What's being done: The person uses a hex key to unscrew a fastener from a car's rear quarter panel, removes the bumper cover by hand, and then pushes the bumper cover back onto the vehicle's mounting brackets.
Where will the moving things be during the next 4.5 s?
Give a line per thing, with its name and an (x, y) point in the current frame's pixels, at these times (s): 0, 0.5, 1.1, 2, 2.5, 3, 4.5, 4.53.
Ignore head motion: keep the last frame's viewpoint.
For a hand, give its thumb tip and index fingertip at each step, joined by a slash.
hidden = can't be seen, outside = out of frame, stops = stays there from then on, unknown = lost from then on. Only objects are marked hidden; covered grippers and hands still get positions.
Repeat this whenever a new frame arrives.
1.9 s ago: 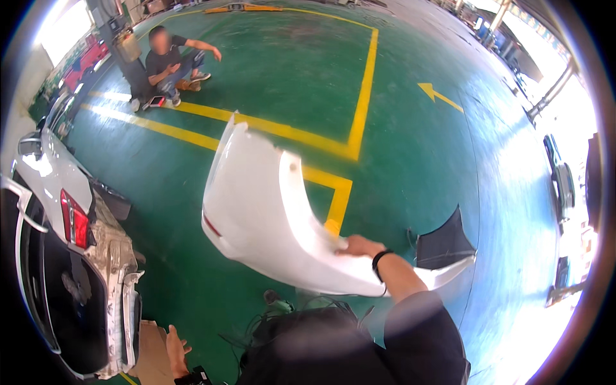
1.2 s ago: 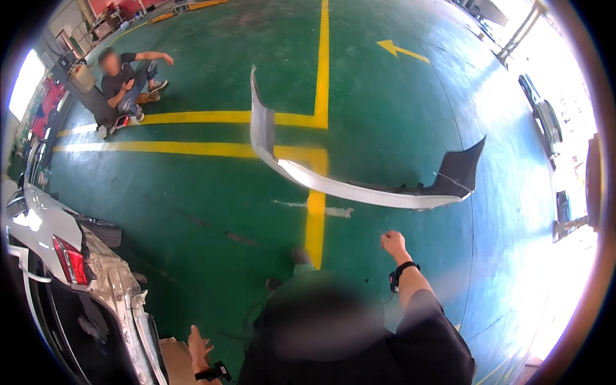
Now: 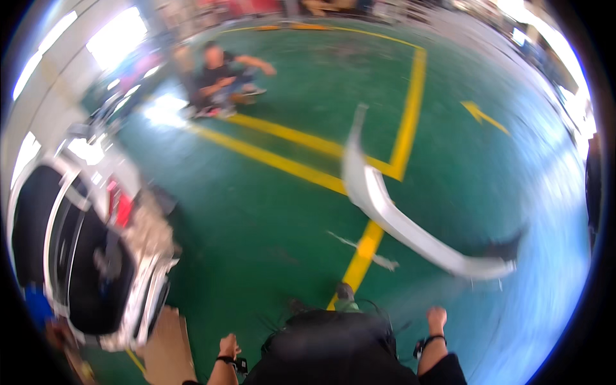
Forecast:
left hand: (231, 337)/(234, 340) outside outside outside outside outside outside outside
right hand: (427, 311)/(427, 313) (418, 252)/(416, 251) (378, 256)/(375, 257) (261, 277)/(265, 278) (270, 268)/(274, 269) (249, 290)/(249, 292) (141, 327)/(142, 326) (142, 326)/(143, 325)

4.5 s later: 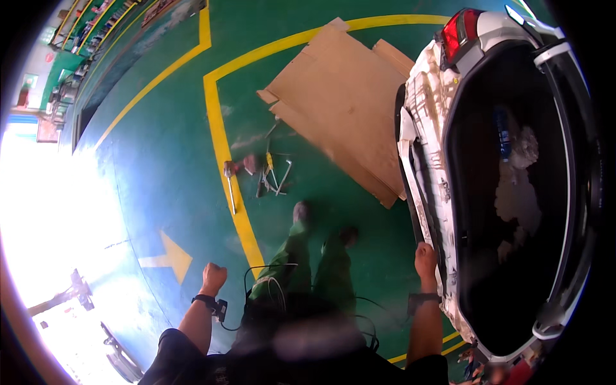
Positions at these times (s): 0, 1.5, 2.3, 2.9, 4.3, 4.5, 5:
dirty white bumper reinforcement beam: (417, 197) (414, 214) (410, 200) (410, 206) (409, 206) (410, 204) (414, 205)
left hand: (221, 270)/(219, 271) (364, 171)/(360, 169) (414, 144)/(400, 141) (410, 147)/(399, 143) (413, 145)/(404, 137) stops
right hand: (420, 247)/(420, 243) (411, 173)/(409, 179) stops

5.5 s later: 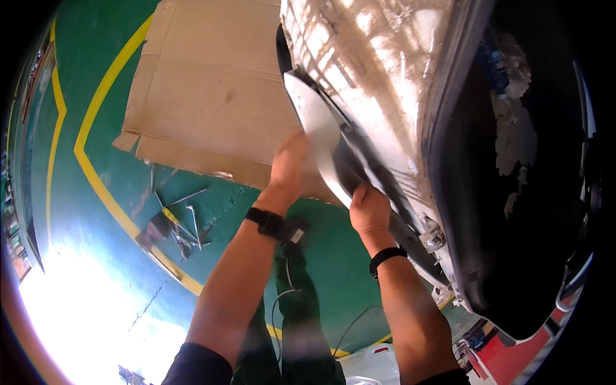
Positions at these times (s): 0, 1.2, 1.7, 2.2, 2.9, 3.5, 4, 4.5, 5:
dirty white bumper reinforcement beam: (383, 214) (385, 213) (384, 217) (356, 221) (387, 236) (399, 238) (367, 198) (404, 244) (422, 267)
left hand: (304, 135)/(306, 128) (280, 73)/(287, 72) (278, 70)/(284, 69) (246, 80)/(246, 68) (321, 144)/(325, 126) (333, 146)/(326, 132) (290, 105)/(288, 90) (282, 111)/(278, 96) (385, 217)/(386, 207)
right hand: (359, 186)/(359, 195) (354, 187)/(353, 196) (355, 186)/(353, 195) (351, 184)/(351, 186) (348, 186)/(338, 190) (371, 224)/(376, 218) (445, 307)/(440, 305) (438, 296)/(436, 291) (439, 296)/(437, 291)

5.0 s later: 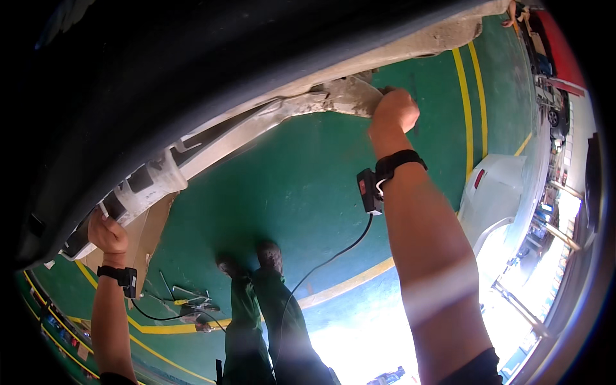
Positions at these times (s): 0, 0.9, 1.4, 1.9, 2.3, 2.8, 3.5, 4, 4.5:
dirty white bumper reinforcement beam: (221, 144) (223, 151) (231, 143) (230, 144) (355, 111) (359, 112) (233, 153) (221, 146) (222, 146)

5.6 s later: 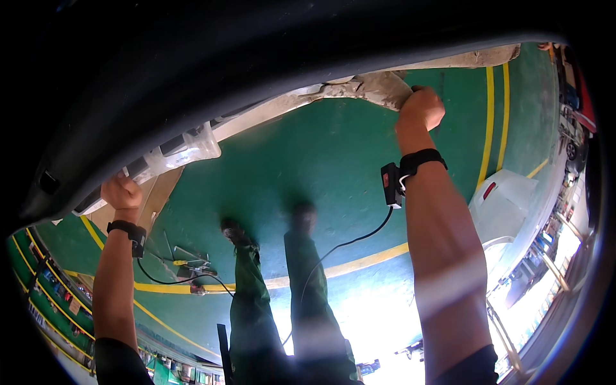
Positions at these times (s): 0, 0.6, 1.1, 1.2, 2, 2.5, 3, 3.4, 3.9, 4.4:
dirty white bumper reinforcement beam: (245, 119) (249, 117) (241, 120) (239, 120) (240, 117) (250, 118) (215, 116) (194, 116) (238, 124) hidden
left hand: (122, 170)/(123, 161) (122, 170)/(124, 162) (120, 171)/(120, 161) (119, 171)/(119, 162) (118, 171)/(116, 165) (120, 173)/(119, 160) (114, 171)/(112, 173) (109, 173)/(105, 171) (123, 176)/(118, 171) (151, 173)/(146, 159)
right hand: (422, 92)/(410, 89) (423, 89)/(413, 85) (422, 89)/(411, 87) (422, 90)/(411, 87) (422, 89)/(412, 88) (421, 89)/(410, 86) (410, 87)/(399, 90) (401, 86)/(393, 89) (406, 93)/(397, 97) (428, 103)/(423, 106)

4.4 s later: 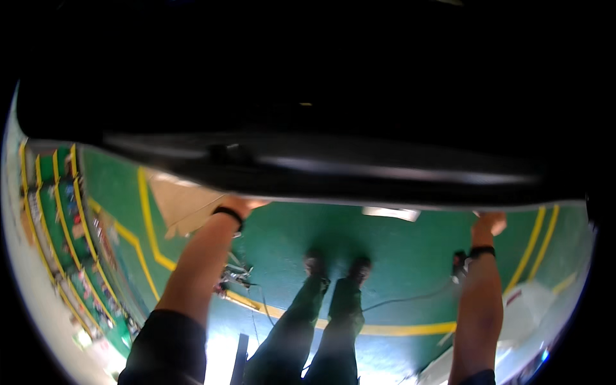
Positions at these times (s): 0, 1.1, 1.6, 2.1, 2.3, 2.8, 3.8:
left hand: (268, 184)/(267, 171) (276, 384)/outside outside outside outside/(242, 384) (218, 362)/(223, 358) (152, 319)/(155, 320)
right hand: (493, 204)/(488, 205) (428, 277)/(426, 275) (245, 302)/(255, 287) (104, 223)/(113, 217) (83, 231)/(90, 229) (78, 226)/(82, 225) (65, 197)/(67, 197)

